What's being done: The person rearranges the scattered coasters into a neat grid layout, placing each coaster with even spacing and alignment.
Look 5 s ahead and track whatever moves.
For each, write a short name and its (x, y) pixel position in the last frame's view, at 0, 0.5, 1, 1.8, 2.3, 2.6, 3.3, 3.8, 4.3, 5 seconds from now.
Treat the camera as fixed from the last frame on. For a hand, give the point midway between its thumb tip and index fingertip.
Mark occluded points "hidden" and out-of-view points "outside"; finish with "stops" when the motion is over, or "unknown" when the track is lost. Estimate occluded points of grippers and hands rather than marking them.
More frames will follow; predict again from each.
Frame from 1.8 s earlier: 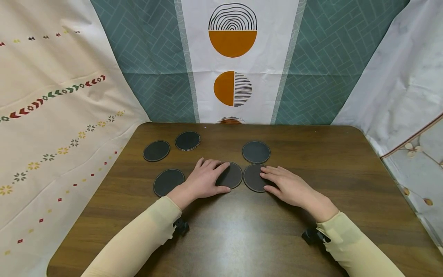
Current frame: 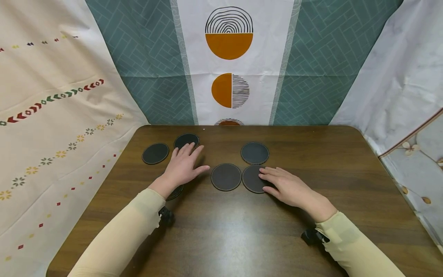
round black coaster: (186, 143) (186, 143) (186, 143) (186, 143) (186, 143) (186, 143) (187, 143) (187, 143) (189, 143) (203, 143)
left hand: (203, 157) (196, 150) unknown

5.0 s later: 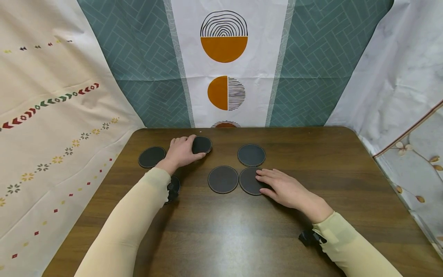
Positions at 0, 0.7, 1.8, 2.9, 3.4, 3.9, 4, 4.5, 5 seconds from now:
round black coaster: (199, 145) (214, 150) (222, 152) hidden hidden hidden hidden (224, 155) (224, 155)
left hand: (197, 145) (213, 149) (222, 151) unknown

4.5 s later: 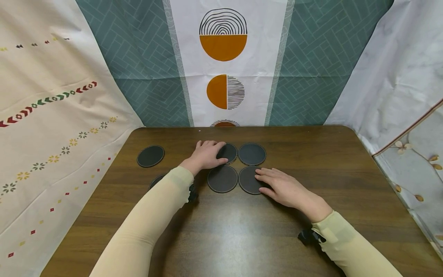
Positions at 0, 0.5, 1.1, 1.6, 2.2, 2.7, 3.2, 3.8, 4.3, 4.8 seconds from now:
left hand: (225, 151) (219, 149) (201, 150) unknown

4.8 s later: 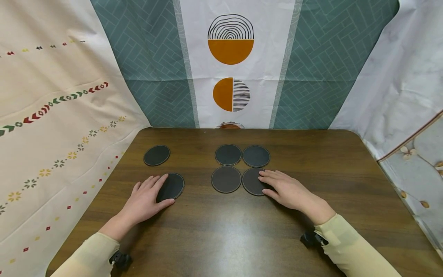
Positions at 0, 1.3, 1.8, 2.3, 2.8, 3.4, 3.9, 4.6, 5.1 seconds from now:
round black coaster: (170, 187) (181, 183) (193, 179) (196, 176) stops
left hand: (168, 188) (179, 183) (192, 179) (195, 176) (196, 176) (196, 177) (196, 177) (196, 177) (192, 172)

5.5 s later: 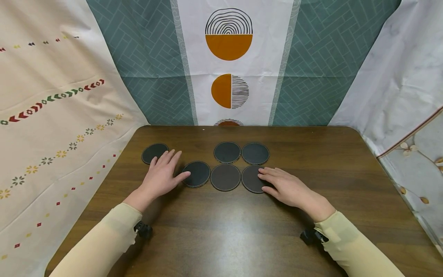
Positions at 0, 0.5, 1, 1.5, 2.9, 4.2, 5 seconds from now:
round black coaster: (155, 154) (155, 154) (155, 154) (155, 154) (155, 154) (158, 154) (174, 149)
left hand: (182, 163) (172, 157) (164, 153) (160, 150) (154, 151) (156, 151) (173, 146)

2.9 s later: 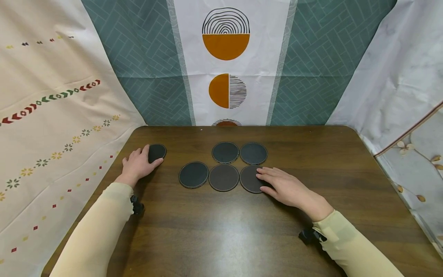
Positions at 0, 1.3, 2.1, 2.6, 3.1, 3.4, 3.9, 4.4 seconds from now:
round black coaster: (154, 155) (155, 155) (172, 149) (185, 149) (194, 149) (197, 150) stops
left hand: (152, 152) (153, 151) (170, 146) (184, 146) (193, 147) (196, 147) stops

